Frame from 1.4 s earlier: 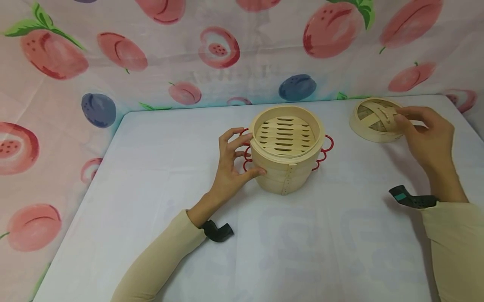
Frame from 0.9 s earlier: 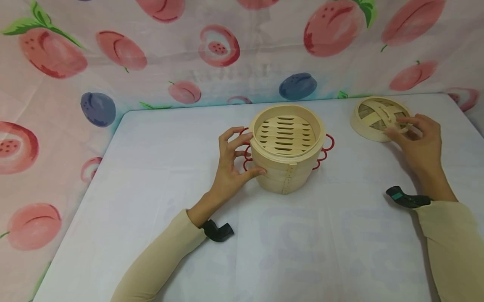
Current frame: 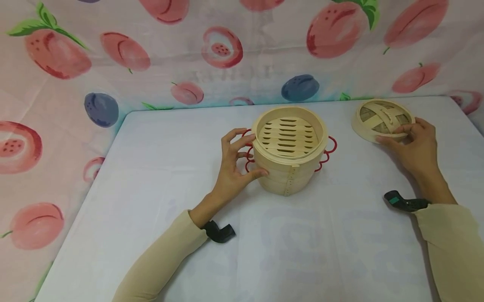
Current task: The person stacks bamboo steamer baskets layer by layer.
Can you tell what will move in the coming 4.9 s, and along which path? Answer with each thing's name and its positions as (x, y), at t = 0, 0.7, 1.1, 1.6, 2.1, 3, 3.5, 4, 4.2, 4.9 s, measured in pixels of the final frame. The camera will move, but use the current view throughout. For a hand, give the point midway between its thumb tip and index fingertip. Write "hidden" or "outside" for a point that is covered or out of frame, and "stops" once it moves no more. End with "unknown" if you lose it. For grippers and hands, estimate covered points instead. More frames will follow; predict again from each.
woven bamboo steamer lid: (383, 119) (385, 120) (387, 112) (385, 104) (375, 95) (345, 82) (327, 94) (315, 104) (312, 105) (301, 114)
right hand: (391, 135) (394, 134) (397, 126) (397, 119) (390, 112) (366, 102) (352, 113) (341, 121) (339, 123) (329, 130)

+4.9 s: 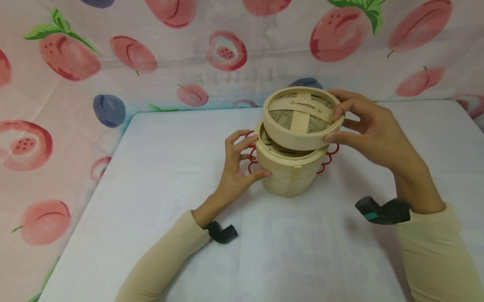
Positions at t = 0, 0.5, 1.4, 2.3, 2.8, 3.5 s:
woven bamboo steamer lid: (303, 116) (297, 122) (294, 125) stops
left hand: (265, 155) (264, 154) (261, 152) (252, 132) (268, 134) (269, 134)
right hand: (332, 132) (326, 137) (323, 141) (323, 137) stops

